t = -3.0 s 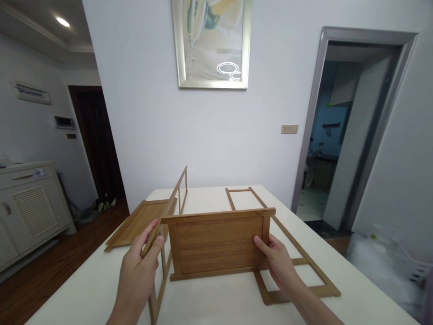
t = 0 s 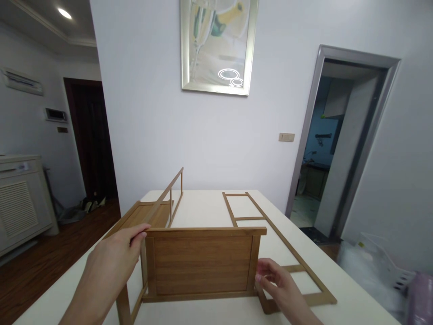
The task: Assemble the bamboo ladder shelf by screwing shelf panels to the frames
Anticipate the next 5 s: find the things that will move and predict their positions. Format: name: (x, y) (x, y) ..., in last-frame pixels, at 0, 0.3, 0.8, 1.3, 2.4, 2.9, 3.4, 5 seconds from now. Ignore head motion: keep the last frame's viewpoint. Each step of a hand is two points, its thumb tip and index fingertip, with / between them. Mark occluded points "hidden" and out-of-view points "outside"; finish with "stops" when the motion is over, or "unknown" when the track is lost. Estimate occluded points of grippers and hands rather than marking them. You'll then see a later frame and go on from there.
bamboo ladder side frame: (161, 217) (167, 216) (171, 215) (170, 218) (171, 219) (172, 217) (172, 218) (169, 220)
bamboo ladder side frame: (267, 237) (267, 237) (267, 237) (267, 237) (267, 239) (269, 238) (276, 228) (251, 220)
bamboo shelf panel: (202, 263) (211, 261) (212, 253) (213, 251) (211, 255) (210, 256) (208, 256) (211, 255)
left hand: (142, 232)/(149, 228) (154, 228)/(161, 224) (161, 224)/(166, 221) (163, 228)/(166, 224) (160, 229)/(164, 225) stops
right hand: (255, 274)/(254, 266) (262, 276)/(259, 273) (262, 266)/(257, 259) (259, 260)/(254, 252) (317, 271)/(320, 269) (336, 271)/(333, 273) (330, 245)/(326, 239) (286, 237)/(286, 225)

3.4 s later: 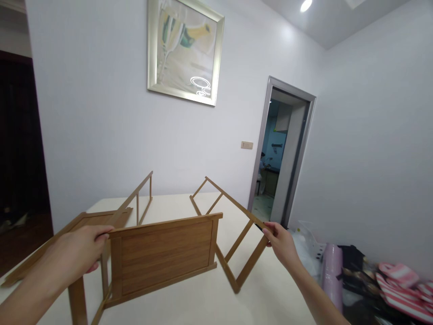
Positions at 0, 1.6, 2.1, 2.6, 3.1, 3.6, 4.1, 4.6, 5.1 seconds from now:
bamboo ladder side frame: (229, 221) (206, 215) (205, 211) (218, 216) (229, 230) (233, 232) (231, 232) stops
bamboo shelf panel: (164, 256) (167, 254) (168, 252) (166, 255) (164, 255) (165, 255) (165, 254) (168, 253) (172, 250)
left hand: (107, 237)/(112, 233) (107, 234)/(114, 230) (106, 234)/(116, 232) (107, 235)/(115, 230) (107, 236)/(112, 231) (108, 236)/(112, 231) (106, 236)/(113, 231) (112, 232)/(116, 229) (108, 246)/(100, 241)
right hand: (264, 229)/(263, 225) (230, 226)/(232, 216) (229, 226)/(230, 220) (249, 225)/(253, 222) (270, 249)/(274, 251) (277, 253)/(279, 261) (268, 250)/(268, 251) (204, 253)/(201, 242) (204, 253)/(202, 243)

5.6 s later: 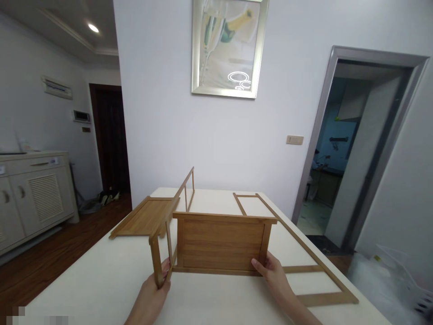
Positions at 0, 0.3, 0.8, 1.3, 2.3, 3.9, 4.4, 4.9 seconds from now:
bamboo ladder side frame: (174, 221) (174, 223) (173, 223) (171, 225) (179, 235) hidden hidden hidden
bamboo shelf panel: (222, 244) (229, 247) (235, 248) (235, 247) (255, 226) hidden (274, 263) (275, 265)
left hand: (171, 278)/(171, 258) (175, 279)/(174, 261) (174, 286)/(174, 265) (172, 286)/(173, 266) (186, 303)/(187, 277) unknown
right hand: (253, 255)/(250, 246) (258, 256)/(258, 248) (258, 258)/(261, 251) (259, 257)/(263, 250) (280, 238)/(284, 231) unknown

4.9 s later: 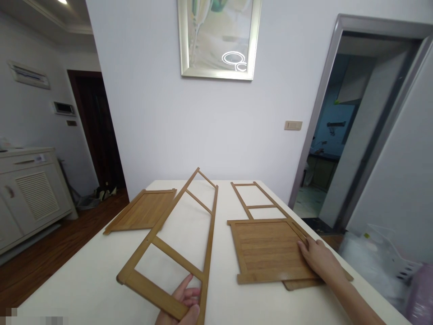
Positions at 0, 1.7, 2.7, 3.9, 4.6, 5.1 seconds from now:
right hand: (300, 240)/(305, 244) (226, 275)/(224, 263) (233, 290)/(227, 288) (231, 296)/(223, 293) (211, 306)/(203, 303) (214, 319)/(209, 308)

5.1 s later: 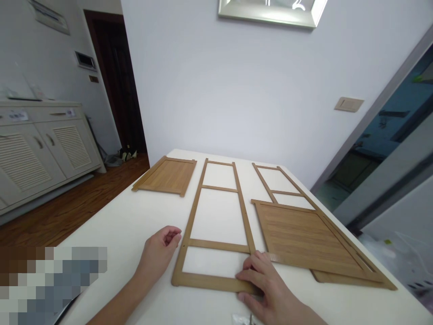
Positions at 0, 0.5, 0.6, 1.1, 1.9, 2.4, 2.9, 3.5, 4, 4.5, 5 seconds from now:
left hand: (181, 233)/(181, 233) (183, 235)/(183, 236) (185, 237)/(185, 239) (187, 241)/(190, 240) (186, 238)/(185, 233) (185, 237)/(188, 244) (186, 240)/(188, 245) (220, 281)/(228, 274) (242, 280)/(249, 277) (250, 272)/(255, 271) (242, 259)/(246, 259)
right hand: (243, 291)/(238, 281) (250, 281)/(243, 272) (251, 280)/(244, 270) (253, 279)/(245, 268) (248, 282)/(241, 273) (246, 281)/(239, 271) (274, 249)/(268, 249) (273, 318)/(262, 322) outside outside outside

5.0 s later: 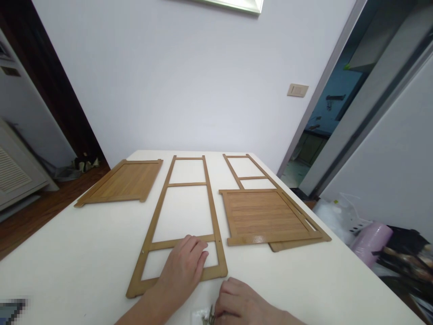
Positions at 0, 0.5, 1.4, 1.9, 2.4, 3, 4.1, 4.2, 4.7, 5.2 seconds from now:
metal screw: hidden hidden hidden hidden (230, 263) (233, 248) (234, 253) (233, 253) (228, 246) (223, 240)
left hand: (203, 250)/(208, 249) (210, 261)/(213, 262) (205, 257)/(212, 261) (206, 256)/(212, 259) (194, 242)/(199, 243) (143, 249)/(146, 248) (212, 275)/(215, 271) (212, 273)/(215, 273) (212, 270)/(215, 268) (211, 270)/(215, 269)
right hand: outside (240, 263)/(230, 256) (220, 305)/(212, 307) (216, 313)/(213, 319) (237, 260)/(236, 265) (237, 248)/(233, 249) (237, 251)/(232, 254) (237, 252)/(232, 253) (235, 248)/(228, 247) (227, 242)/(220, 244)

